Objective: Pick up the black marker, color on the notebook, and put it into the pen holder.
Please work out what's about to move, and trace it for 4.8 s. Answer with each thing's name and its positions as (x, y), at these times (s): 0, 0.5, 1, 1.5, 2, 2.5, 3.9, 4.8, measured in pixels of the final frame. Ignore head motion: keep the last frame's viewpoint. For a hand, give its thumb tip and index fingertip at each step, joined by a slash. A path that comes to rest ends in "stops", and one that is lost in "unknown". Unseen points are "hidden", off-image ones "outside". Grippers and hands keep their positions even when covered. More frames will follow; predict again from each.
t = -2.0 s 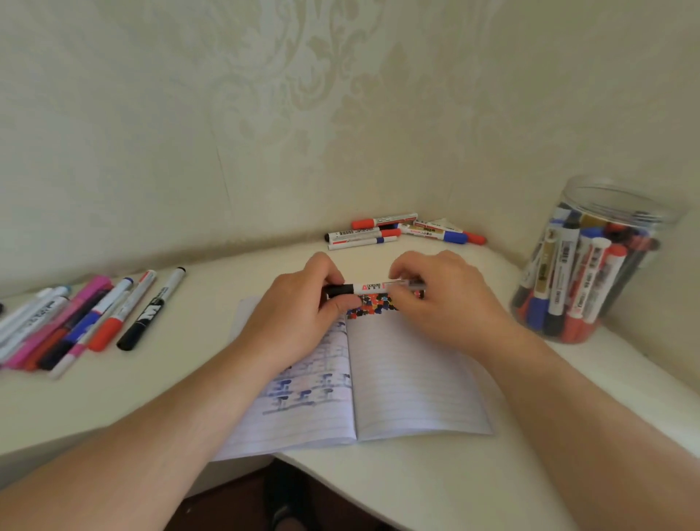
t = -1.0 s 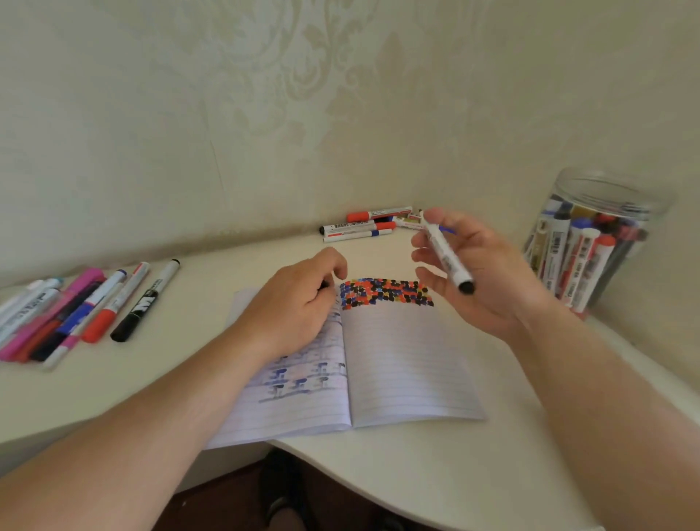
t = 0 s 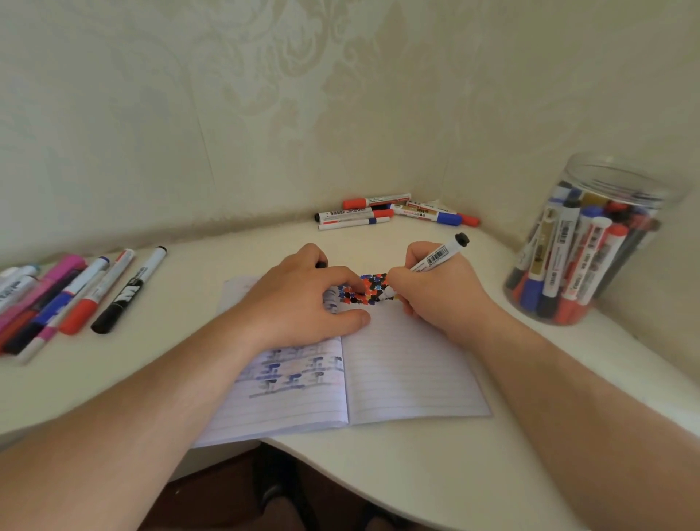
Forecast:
black-capped white marker: (429, 263) (429, 263) (431, 262) (446, 252) (411, 250) (381, 270) outside (672, 131)
left hand: (367, 314)/(367, 283) (368, 313)/(367, 282) (368, 314)/(368, 283) (326, 265)/(339, 244) (327, 266)/(330, 252) (340, 282)/(327, 262) (331, 290)/(361, 293) (330, 287)/(362, 288)
right hand: (396, 277)/(411, 280) (395, 277)/(414, 280) (399, 276)/(413, 279) (400, 258)/(423, 263) (421, 242)/(392, 244) (399, 266)/(390, 258) outside (699, 90)/outside

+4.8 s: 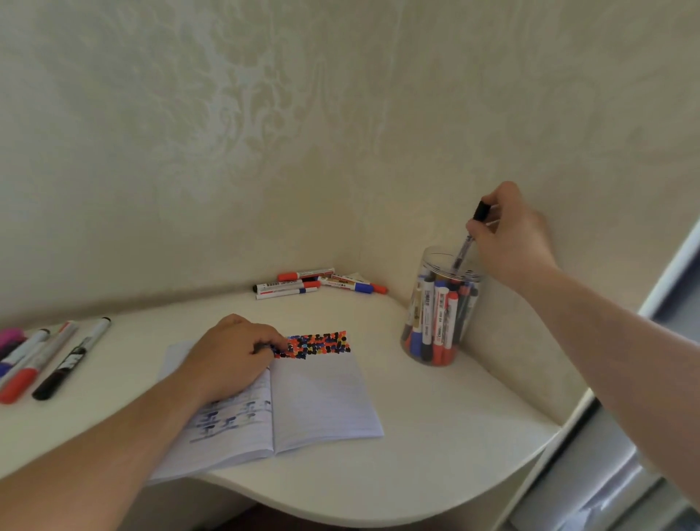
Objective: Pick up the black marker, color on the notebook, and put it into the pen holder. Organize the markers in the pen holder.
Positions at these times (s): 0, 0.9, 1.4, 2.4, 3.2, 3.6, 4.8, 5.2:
black-capped white marker: (469, 238) (468, 247) (495, 277) (510, 332) (498, 326) (471, 345) hidden hidden
clear plastic pen holder full of markers: (440, 309) (440, 309) (453, 308) (457, 363) (445, 349) (447, 361) (449, 350) (444, 355)
left hand: (264, 345)/(290, 345) (272, 350)/(288, 353) (490, 339)/(447, 242) (484, 420)/(448, 317) (484, 403)/(426, 307) (485, 418)/(435, 317) (487, 393)/(437, 309) (467, 397)/(437, 319)
right hand: (476, 217)/(486, 203) (471, 229)/(480, 217) (517, 275)/(512, 248) (538, 329)/(520, 320) (526, 328)/(540, 330) (499, 339)/(518, 326) (468, 347)/(471, 329) (435, 384)/(436, 363)

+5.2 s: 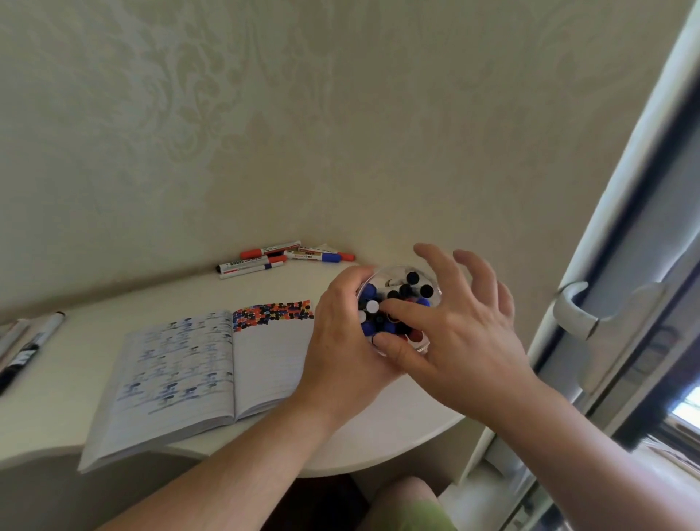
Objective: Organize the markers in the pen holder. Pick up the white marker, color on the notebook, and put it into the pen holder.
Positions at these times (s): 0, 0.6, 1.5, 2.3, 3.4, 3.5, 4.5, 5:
clear plastic pen holder full of markers: (396, 309) (391, 289) (386, 265) (379, 258) stops
thin white marker with blue tip: (252, 269) (252, 269) (252, 269) (249, 273) (281, 269) (282, 268) (299, 285) (293, 292)
red-capped white marker: (255, 263) (255, 263) (255, 263) (254, 261) (254, 285) stops
left hand: (417, 346)/(378, 272) (419, 322)/(375, 251) (253, 303)/(247, 275) (236, 274)/(231, 277) (262, 289)/(260, 289) (261, 284)/(261, 293) (252, 285)/(250, 303) (255, 292)/(251, 310)
right hand: (379, 335)/(385, 317) (379, 325)/(408, 236) (401, 232)/(391, 219) (292, 270)/(278, 253) (261, 277)/(262, 278) (262, 274)/(266, 277) (283, 301)/(294, 301) (279, 308)/(290, 308)

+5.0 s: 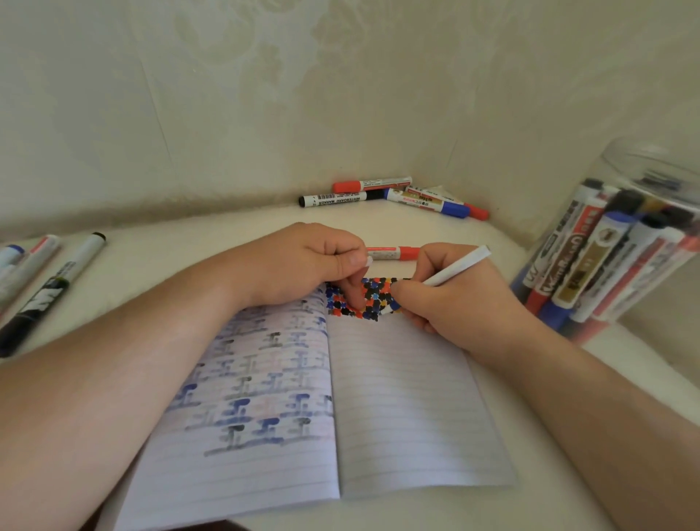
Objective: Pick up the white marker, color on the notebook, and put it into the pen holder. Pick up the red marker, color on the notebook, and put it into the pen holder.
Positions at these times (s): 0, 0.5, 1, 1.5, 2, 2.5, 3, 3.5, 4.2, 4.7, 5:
thin white marker with blue tip: (440, 278) (438, 280) (439, 282) (448, 270) (447, 258) (428, 249) (409, 248) outside hidden hidden hidden
red-capped white marker: (380, 253) (380, 253) (380, 253) (380, 253) (380, 253) (380, 253) (380, 253) (382, 264) (382, 241) (379, 235) (380, 233)
left hand: (365, 258)/(354, 284) (364, 256)/(353, 285) (366, 257)/(353, 285) (370, 266)/(365, 288) (371, 272)/(378, 287) (369, 258)/(374, 272) (381, 258)/(375, 249) (359, 256)/(372, 245) (354, 235)/(366, 240) stops
right hand: (397, 289)/(420, 296) (396, 292)/(422, 299) (400, 293)/(425, 301) (403, 277)/(426, 288) (401, 250)/(426, 268) (432, 231)/(394, 243) (406, 230)/(379, 249) outside (649, 112)/(669, 194) (630, 148)/(641, 147) (652, 140)/(655, 146)

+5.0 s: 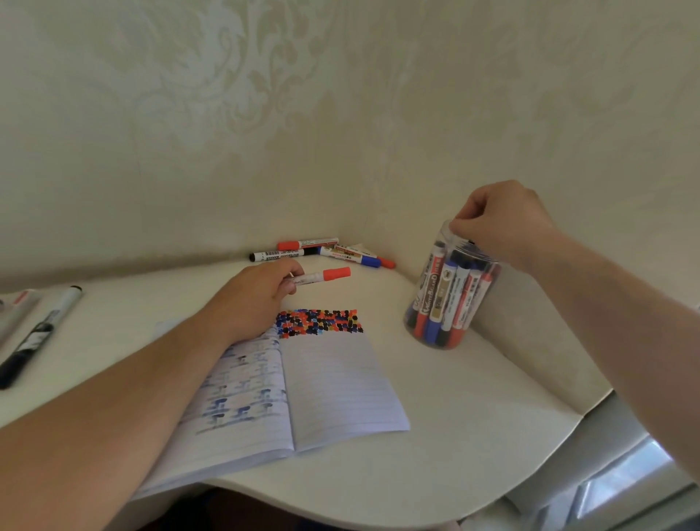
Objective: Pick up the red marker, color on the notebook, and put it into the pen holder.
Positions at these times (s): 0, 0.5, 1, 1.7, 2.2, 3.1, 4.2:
red-capped white marker: (314, 277) (312, 277) (314, 286) (344, 278) (365, 274) (369, 297) (361, 301)
left hand: (292, 280)/(303, 279) (290, 279)/(301, 278) (294, 284)/(306, 282) (319, 297)/(316, 285) (293, 291)/(306, 300) (302, 292)/(305, 302) (311, 346)/(308, 323)
right hand: (458, 221)/(459, 225) (457, 231)/(459, 242) (358, 249)/(357, 248) (330, 268)/(334, 278) (346, 274)/(335, 264) (340, 308)/(357, 313) (338, 314)/(352, 316)

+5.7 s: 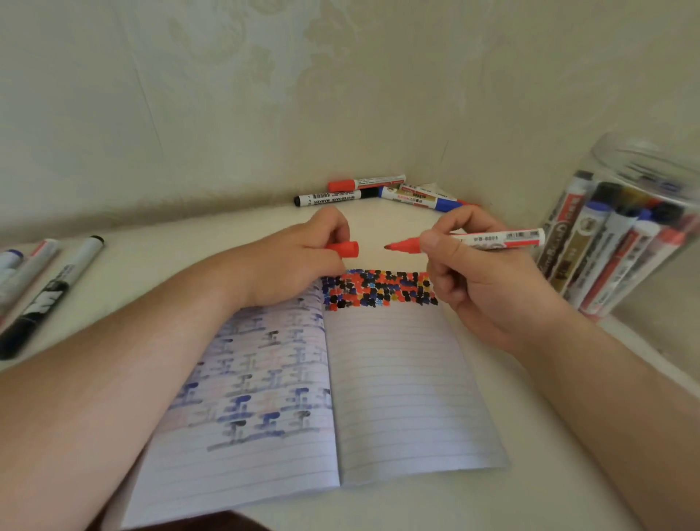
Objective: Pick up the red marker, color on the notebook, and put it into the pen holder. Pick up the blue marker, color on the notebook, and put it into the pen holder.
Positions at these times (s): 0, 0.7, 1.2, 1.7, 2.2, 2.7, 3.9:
red-capped white marker: (467, 241) (393, 233) (396, 217) (406, 252) (698, 77) outside hidden
left hand: (349, 267)/(345, 250) (359, 245)/(368, 243) (342, 201)/(338, 214) (355, 304)/(344, 276) (381, 301)/(380, 284) (378, 300)/(382, 291) (360, 271)/(372, 270)
right hand: (419, 239)/(441, 242) (438, 219)/(430, 227) (451, 211)/(433, 220) (426, 216)/(432, 222) outside outside (398, 221)/(421, 185)

